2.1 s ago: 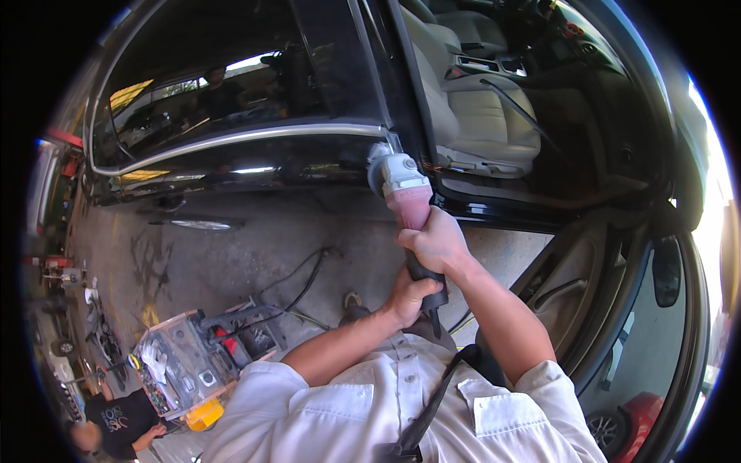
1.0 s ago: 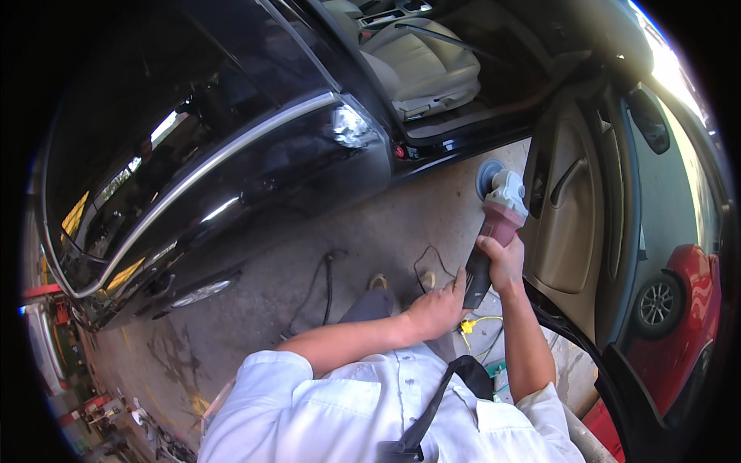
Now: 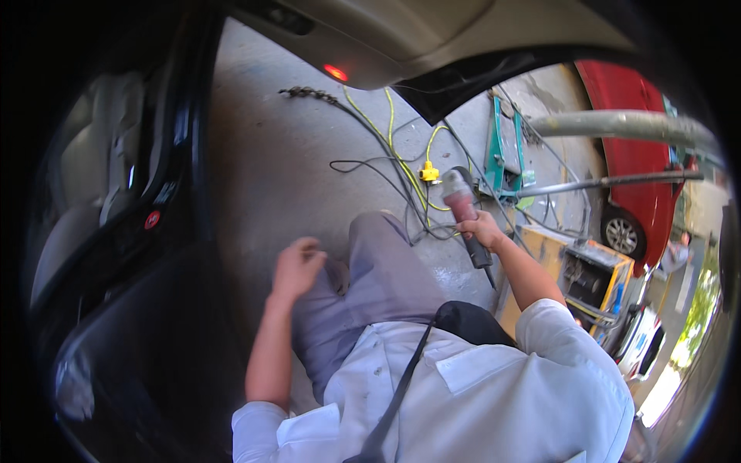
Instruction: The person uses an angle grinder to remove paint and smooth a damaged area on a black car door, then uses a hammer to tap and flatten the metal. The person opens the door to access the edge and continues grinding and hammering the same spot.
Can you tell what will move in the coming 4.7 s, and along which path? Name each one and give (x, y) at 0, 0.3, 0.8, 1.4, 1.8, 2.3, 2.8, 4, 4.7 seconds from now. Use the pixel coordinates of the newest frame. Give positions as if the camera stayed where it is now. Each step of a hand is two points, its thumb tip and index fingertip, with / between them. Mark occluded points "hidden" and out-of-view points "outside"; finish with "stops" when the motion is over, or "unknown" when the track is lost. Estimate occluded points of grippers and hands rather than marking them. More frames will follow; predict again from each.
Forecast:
pink and grey angle grinder: (465, 213) (471, 203) (451, 164) (448, 162) hidden hidden hidden hidden hidden
left hand: (323, 255)/(315, 243) (279, 187)/(274, 181) (286, 189)/(281, 178) (286, 194)/(279, 180) (294, 233)/(281, 227) (287, 231)/(273, 228) (296, 218)/(284, 216) unknown
right hand: (458, 226)/(461, 223) (463, 205)/(470, 209) (442, 175)/(460, 168) (410, 145)/(412, 141) (362, 92)/(368, 81) (366, 93)/(371, 85) (361, 93)/(362, 85) (41, 314)/(66, 305) (87, 365)/(98, 340)

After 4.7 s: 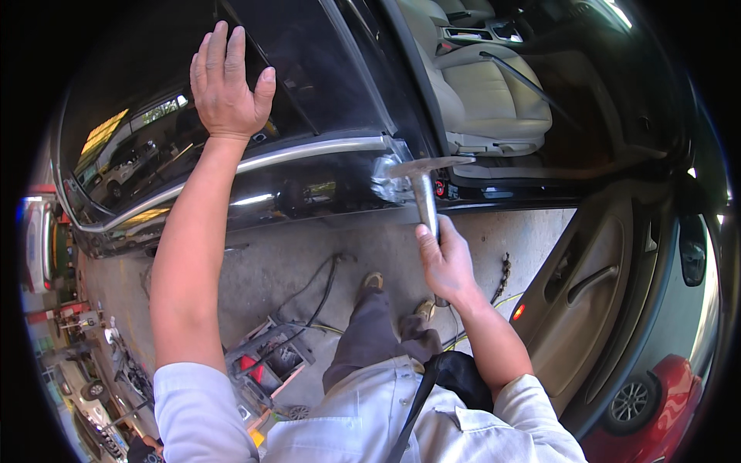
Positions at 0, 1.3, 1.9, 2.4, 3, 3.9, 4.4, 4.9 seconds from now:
steel body hammer: (426, 206) (464, 188) (466, 189) (460, 173) (443, 178) (432, 197) (476, 192) (451, 188)
right hand: (421, 225)/(424, 225) (453, 199)/(458, 206) (460, 190)/(454, 197) (460, 178)/(458, 192) (442, 181)/(443, 197) (430, 207)/(438, 212) (469, 190)/(457, 203) (449, 191)/(449, 204)

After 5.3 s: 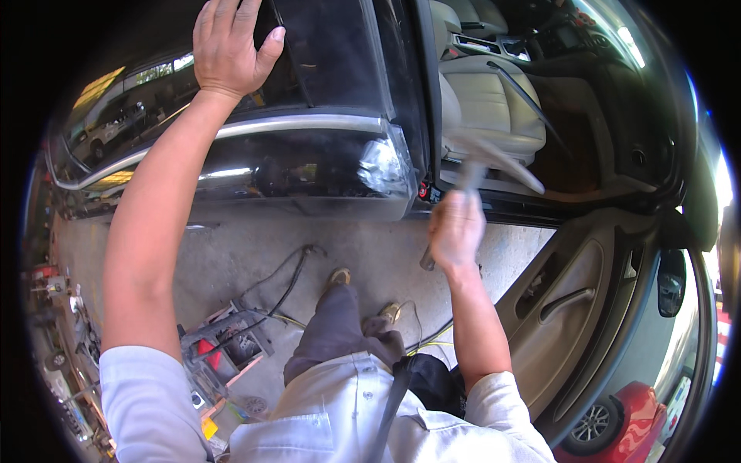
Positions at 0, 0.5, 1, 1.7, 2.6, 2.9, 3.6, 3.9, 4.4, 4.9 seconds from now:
steel body hammer: (467, 188) (458, 172) (426, 179) (426, 203) (423, 209) (425, 209) (445, 224) (449, 224) (428, 226) (440, 215)
right hand: (449, 187)/(440, 204) (450, 175)/(443, 195) (417, 185)/(424, 196) (417, 211)/(423, 219) (427, 208)/(427, 224) (418, 212)/(422, 226) (438, 222)/(434, 240) (443, 222)/(434, 241) (424, 221)/(420, 244) (429, 214)/(426, 226)

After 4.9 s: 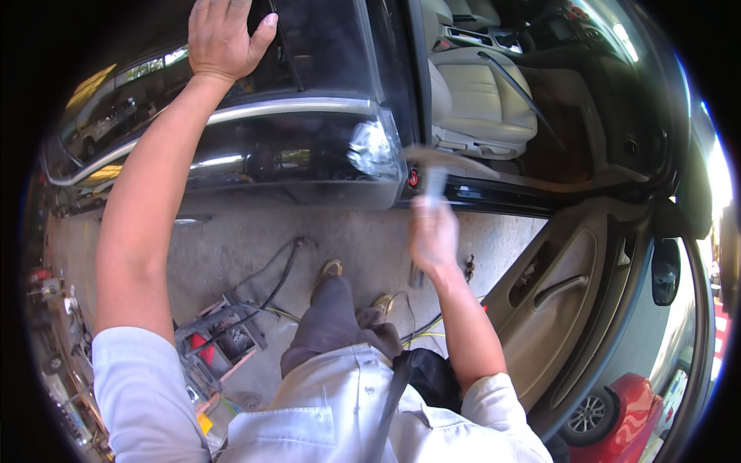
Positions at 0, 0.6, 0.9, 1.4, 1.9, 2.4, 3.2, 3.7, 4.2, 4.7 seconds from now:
steel body hammer: (431, 199) (420, 205) (416, 187) (455, 175) (437, 182) (416, 162) (420, 163) (419, 158) (441, 161) (421, 165)
right hand: (420, 198)/(417, 211) (414, 204)/(415, 221) (409, 192)/(411, 208) (446, 174)/(434, 195) (429, 181)/(428, 202) (410, 162)/(415, 179) (406, 161)/(409, 184) (411, 159)/(417, 180) (425, 158)/(420, 179) (412, 164)/(409, 188)

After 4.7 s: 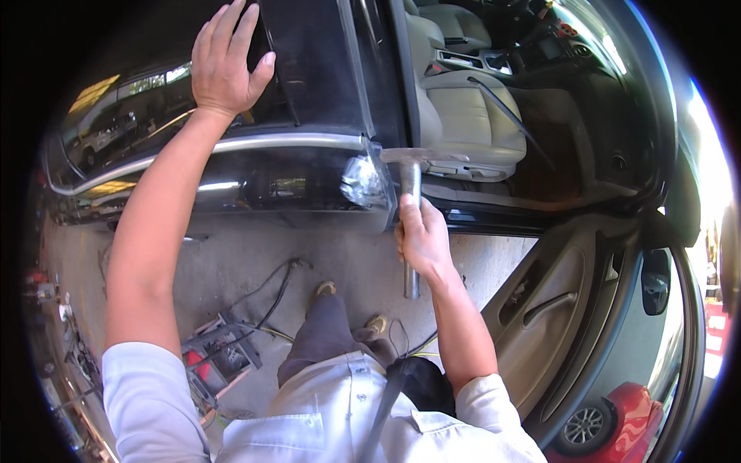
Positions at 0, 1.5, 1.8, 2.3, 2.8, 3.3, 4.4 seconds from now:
steel body hammer: (410, 196) (439, 184) (434, 180) (406, 187) (454, 208) (417, 241) (262, 297)
black car front door: (588, 336) (588, 336) (588, 336) (588, 336) (588, 336) (588, 336) (563, 368)
left hand: (273, 53)/(251, 6) (273, 52)/(249, 3) (273, 50)/(250, 3) (273, 51)/(251, 3) (277, 50)/(265, 6) (354, 155)/(375, 120) (291, 310)/(283, 315)
right hand: (400, 195)/(398, 217) (429, 182)/(425, 201) (426, 175)/(420, 198) (398, 191)/(401, 207) (448, 197)/(440, 222) (408, 238)/(409, 258) outside

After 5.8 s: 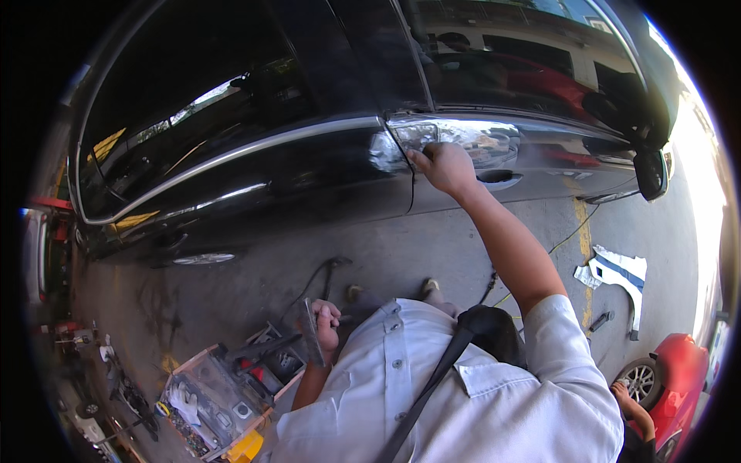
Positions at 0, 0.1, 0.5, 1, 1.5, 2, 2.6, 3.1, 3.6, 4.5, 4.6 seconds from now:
steel body hammer: (314, 330) (314, 331) (312, 316) (417, 237) (490, 229) (464, 231) (410, 182) (435, 193) (407, 174) (452, 163) (437, 158)
black car front door: (515, 145) (515, 145) (498, 129) stops
left hand: (323, 308)/(333, 315) (324, 309)/(332, 317) (324, 292)/(332, 302) (416, 248)/(427, 208) (391, 196)/(399, 165) (397, 190)/(396, 156) (356, 186)/(346, 151) (388, 210)/(403, 188) (393, 204)/(401, 177) (404, 186)/(409, 153) (404, 186)/(410, 151)
right hand: (411, 153)/(430, 162) (398, 136)/(419, 145) (403, 134)/(421, 140) (424, 264)/(438, 262) (477, 253)/(488, 264) (462, 255)/(469, 260) (411, 196)/(425, 196) (431, 204)/(445, 207) (408, 183)/(423, 183) (435, 167)/(444, 167) (422, 164)/(431, 166)

